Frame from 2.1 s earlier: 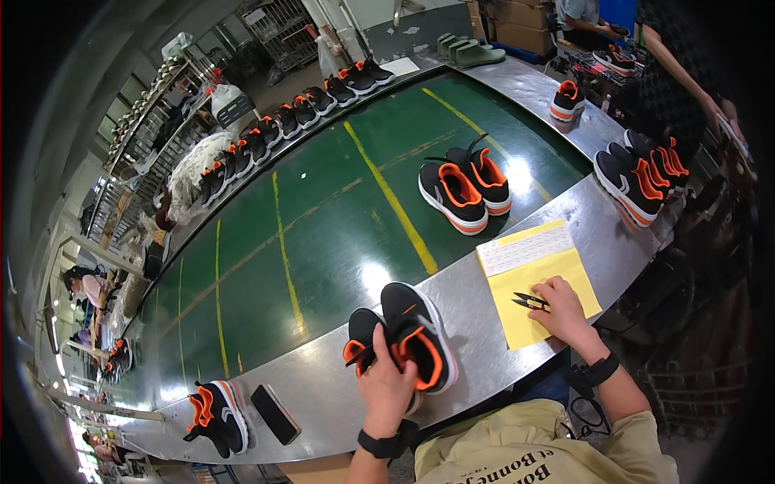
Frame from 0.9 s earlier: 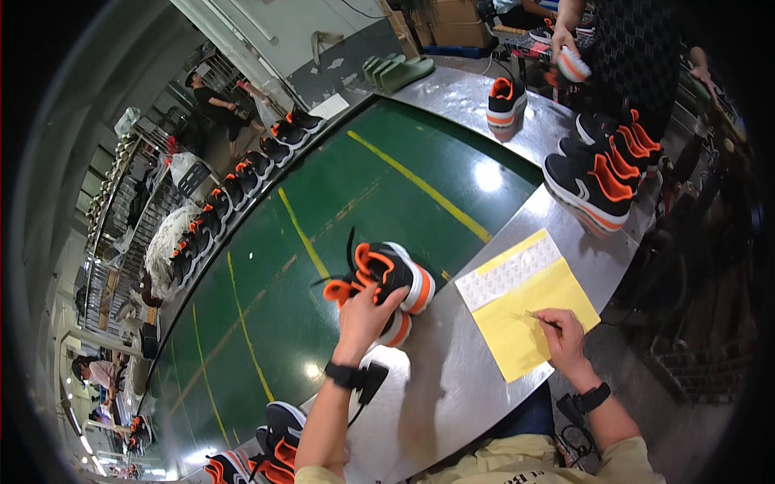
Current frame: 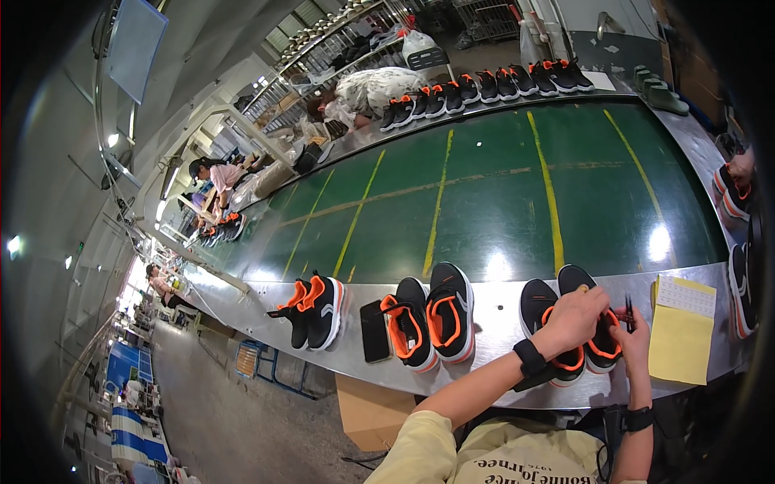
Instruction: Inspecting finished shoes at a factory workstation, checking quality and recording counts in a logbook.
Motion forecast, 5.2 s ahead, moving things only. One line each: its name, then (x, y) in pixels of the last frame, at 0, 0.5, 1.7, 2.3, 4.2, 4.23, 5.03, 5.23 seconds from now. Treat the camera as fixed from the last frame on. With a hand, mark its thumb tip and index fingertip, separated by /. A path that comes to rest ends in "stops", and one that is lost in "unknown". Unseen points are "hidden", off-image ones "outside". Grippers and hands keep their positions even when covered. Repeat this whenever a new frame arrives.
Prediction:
thread snips: (628, 315) (634, 326) hidden (646, 336) (552, 364) (550, 363) (610, 335) (584, 343)
black and orange sneaker: (547, 329) (547, 329) (528, 334) (535, 328) (556, 339) (553, 339) (498, 317) (498, 317)
black and orange sneaker: (590, 317) (574, 326) (595, 334) (595, 338) (595, 338) (595, 338) (579, 327) (556, 329)
left hand: (593, 313)/(599, 307) (540, 322)/(547, 319) (502, 360)/(510, 344) (501, 356)/(508, 338) (509, 364)/(520, 350) (509, 365)/(520, 349) (456, 330)/(435, 315) (444, 321)/(418, 315)
right hand: (611, 331)/(618, 312) (623, 335)/(616, 334) (602, 357)/(600, 342) (628, 343)/(639, 320) (552, 380)/(560, 363) (551, 381)/(559, 364) (596, 346)/(606, 330) (570, 351)/(581, 337)

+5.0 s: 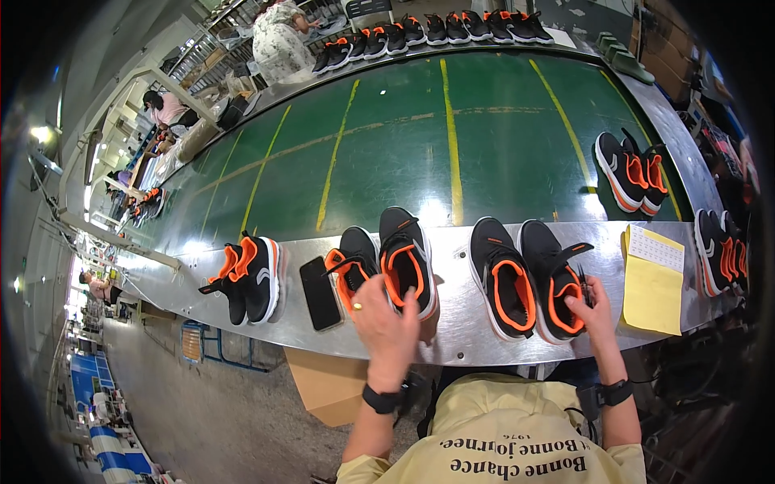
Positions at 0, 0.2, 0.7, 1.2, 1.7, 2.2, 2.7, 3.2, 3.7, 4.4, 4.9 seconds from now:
yellow sheet of white stickers: (653, 281) (653, 281) (653, 281) (653, 281) (635, 282) (603, 314) (552, 350) (486, 375) (462, 384) stops
thread snips: (585, 288) (559, 298) (512, 291) (587, 234) (657, 250) (621, 252) (609, 263) (618, 266) stops
pair of black and orange sneakers: (385, 269) (382, 270) (367, 271) (335, 274) (371, 279) (378, 281) stops
black and orange sneaker: (503, 278) (503, 278) (441, 269) (449, 266) stops
black and orange sneaker: (551, 281) (528, 283) (485, 277) (502, 269) stops
left hand: (417, 292)/(390, 276) (398, 281)/(367, 277) (366, 287)/(355, 280) (331, 296)/(321, 287) (362, 292)/(349, 295) (498, 312)/(493, 280) (522, 298)/(521, 302) (455, 303)/(462, 311) (425, 349)/(424, 348) (450, 342)/(444, 338) (447, 340)/(441, 336)
right hand: (568, 299)/(576, 283) (542, 306)/(551, 290) (495, 301)/(503, 288) (572, 240)/(563, 250) (652, 258)/(655, 247) (607, 265)/(610, 255) (605, 272)/(612, 257) (485, 313)/(478, 305) (431, 285)/(433, 282) (457, 297)/(458, 294) (453, 306)/(453, 293)

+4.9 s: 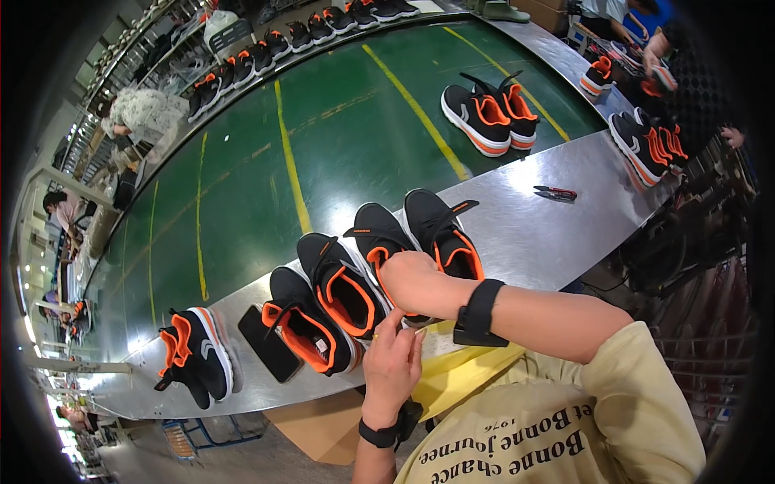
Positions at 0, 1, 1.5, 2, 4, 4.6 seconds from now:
yellow sheet of white stickers: (460, 369) (517, 311) (546, 301) (496, 332) (611, 197) (611, 197)
thread snips: (555, 194) (555, 194) (555, 194) (555, 194) (568, 217) (578, 216)
black and orange sneaker: (387, 254) (399, 250) (397, 260) (365, 264) (372, 275) (372, 275)
black and orange sneaker: (475, 120) (475, 120) (475, 120) (475, 120) (481, 234) (480, 232)
black and orange sneaker: (513, 113) (513, 113) (513, 113) (513, 113) (540, 213) (530, 216)
left hand: (419, 334)/(411, 332) (441, 306)/(420, 288) (441, 311)/(420, 287) (390, 322)/(374, 308) (482, 244)/(470, 216) (464, 253)/(454, 232)
right hand: (408, 298)/(403, 285) (547, 282)/(534, 275) (529, 236)/(517, 244) (449, 272)/(430, 259) (563, 234)/(563, 225) (566, 228)/(564, 221)

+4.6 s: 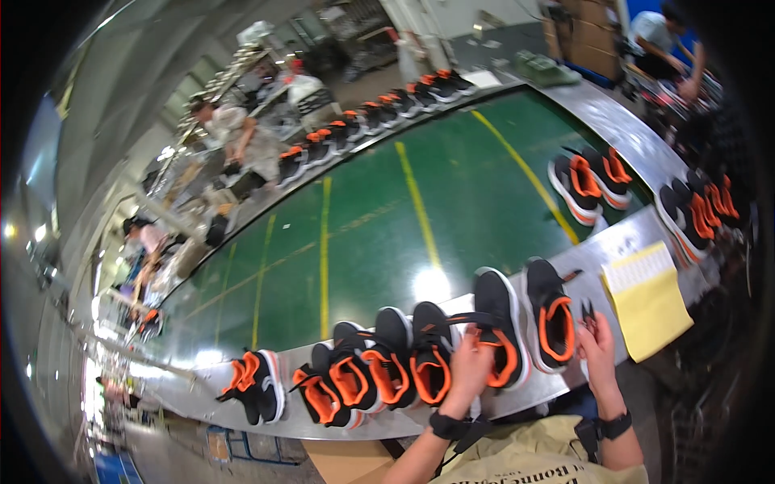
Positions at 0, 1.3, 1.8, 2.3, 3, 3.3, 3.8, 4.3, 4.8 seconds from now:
thread snips: (589, 317) hidden hidden (411, 179) (467, 210) (504, 210) (565, 297) (536, 336) (548, 330)
pair of black and orange sneakers: (338, 378) (334, 344) (361, 187) (334, 200) stops
black and orange sneaker: (391, 357) (385, 289) (454, 153) (402, 163) stops
black and orange sneaker: (430, 353) (432, 311) (428, 166) (374, 183) stops
pair of black and orange sneakers: (256, 386) (256, 386) (256, 386) (244, 390) (264, 308) (292, 232) (286, 226) stops
black and orange sneaker: (500, 327) (495, 331) (495, 331) (495, 331) (495, 331) (495, 331) (495, 331) (454, 342) (416, 353)
black and orange sneaker: (550, 315) (550, 315) (550, 315) (550, 315) (550, 315) (550, 315) (550, 315) (505, 328) (515, 324)
left hand: (480, 347)/(475, 327) (330, 342)/(329, 339) (350, 172)/(343, 173) (239, 382)/(234, 379) (255, 295)/(251, 289) (296, 217)/(286, 210) (398, 332)/(386, 299) (437, 354)/(425, 325) (398, 370)/(388, 341)
right hand: (577, 328)/(578, 320) (425, 289)/(414, 287) (426, 132)/(430, 133) (416, 183)/(411, 180) (461, 228)/(459, 230) (496, 228)/(493, 232) (546, 306)/(537, 300) (515, 345)/(529, 322) (526, 337)/(536, 317)

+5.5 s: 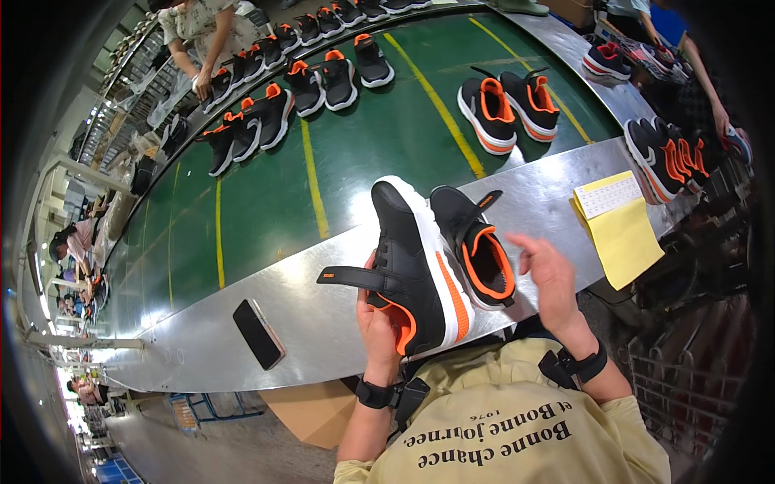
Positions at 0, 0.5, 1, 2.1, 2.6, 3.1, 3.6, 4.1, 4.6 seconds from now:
yellow sheet of white stickers: (618, 227) (618, 227) (632, 217) (591, 267) (588, 278) (588, 286) (554, 320) (522, 319) (520, 316)
thread snips: hidden hidden (604, 226) (566, 214) (576, 191) (601, 187) stops
black and orange sneaker: (418, 266) (412, 277) (449, 245) (484, 239) (484, 239) (484, 239) (484, 239) (462, 234) (465, 232)
left hand: (386, 289)/(372, 258) (385, 290)/(374, 265) (461, 267)/(466, 228) (543, 240)/(539, 226) (553, 245)/(552, 241) (530, 240)/(541, 245) (492, 333)/(502, 321) (476, 317)/(483, 304) (486, 320)/(493, 306)
right hand: (521, 260)/(512, 242) (514, 260)/(515, 248) (594, 226)/(598, 216) (554, 230)/(561, 221) (579, 199)/(583, 190) (552, 245)/(551, 237) (491, 259)/(489, 254) (472, 268)/(473, 265) (479, 266)/(482, 261)

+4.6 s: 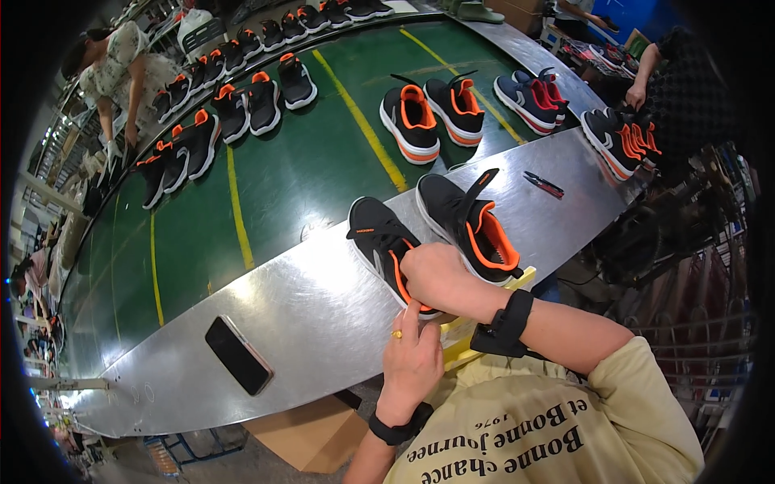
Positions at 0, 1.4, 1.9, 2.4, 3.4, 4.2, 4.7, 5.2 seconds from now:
yellow sheet of white stickers: (466, 335) (479, 336) (488, 322) (485, 322) (558, 210) (549, 201) (548, 207) (548, 207)
thread snips: (544, 185) (544, 185) (544, 185) (544, 185) (544, 185) (544, 185) (536, 181) (527, 176)
black and orange sneaker: (387, 252) (403, 246) (407, 244) (407, 244) (426, 248) (300, 82) stops
black and orange sneaker: (469, 229) (469, 229) (469, 229) (469, 229) (458, 209) (333, 79) stops
pair of black and orange sneakers: (431, 117) (431, 117) (431, 117) (431, 117) (431, 117) (431, 117) (409, 131) (445, 195)
left hand: (431, 341)/(435, 326) (434, 336)/(436, 323) (433, 330)/(436, 321) (442, 330)/(442, 323) (456, 232)/(458, 227) (370, 75)/(363, 60) (449, 151)/(428, 140) (476, 211)/(454, 197)
right hand: (417, 284)/(419, 278) (431, 288)/(431, 280) (453, 294)/(457, 282) (452, 310)/(461, 284) (530, 194)/(524, 182) (547, 188)/(555, 180) (544, 181)/(539, 148) (523, 177)/(518, 176)

